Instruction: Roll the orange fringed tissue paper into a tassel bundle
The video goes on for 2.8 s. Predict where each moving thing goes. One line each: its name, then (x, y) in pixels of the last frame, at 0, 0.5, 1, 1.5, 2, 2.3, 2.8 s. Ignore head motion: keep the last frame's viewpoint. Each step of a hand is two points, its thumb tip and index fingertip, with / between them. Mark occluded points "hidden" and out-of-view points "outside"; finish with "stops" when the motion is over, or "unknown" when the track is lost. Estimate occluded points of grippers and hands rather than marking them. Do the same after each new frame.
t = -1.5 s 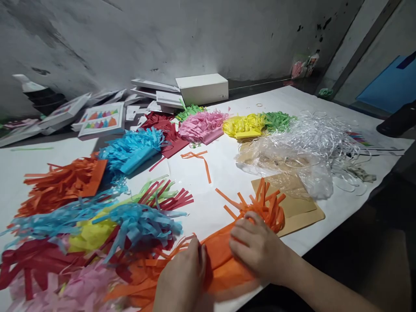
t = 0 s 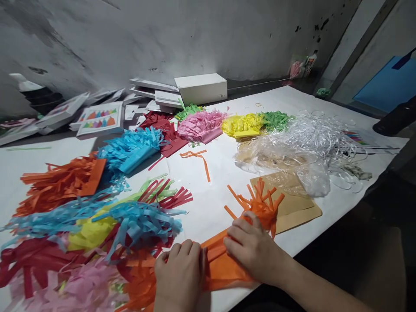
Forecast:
orange fringed tissue paper sheet: (215, 251) (215, 251) (218, 251) (216, 253) (219, 258) (221, 258) (226, 256)
stack of orange fringed tissue sheets: (224, 273) (227, 286) (232, 285) stops
left hand: (196, 248)/(198, 259) (204, 263)/(216, 263) (201, 263)/(204, 267) (200, 266)/(214, 267) (211, 269)/(215, 270) (214, 280)/(218, 269) (208, 259)/(213, 266)
right hand: (230, 241)/(229, 245) (226, 255)/(229, 263) (233, 237)/(239, 239) (226, 251)/(232, 259) (230, 256)/(228, 258) (234, 260)/(237, 268) (245, 245)/(244, 250)

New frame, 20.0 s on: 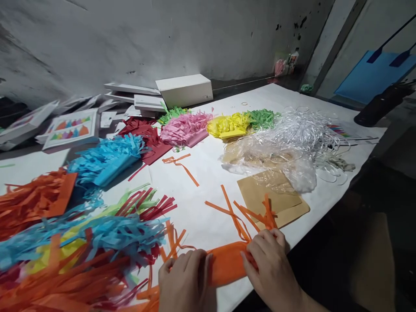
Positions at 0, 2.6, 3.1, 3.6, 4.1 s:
orange fringed tissue paper sheet: (226, 263) (227, 274) (222, 279) (229, 274) (227, 273)
right hand: (249, 248)/(249, 261) (242, 252)/(243, 256) (230, 273)/(232, 283) (244, 258)/(242, 269) (237, 271)/(234, 277)

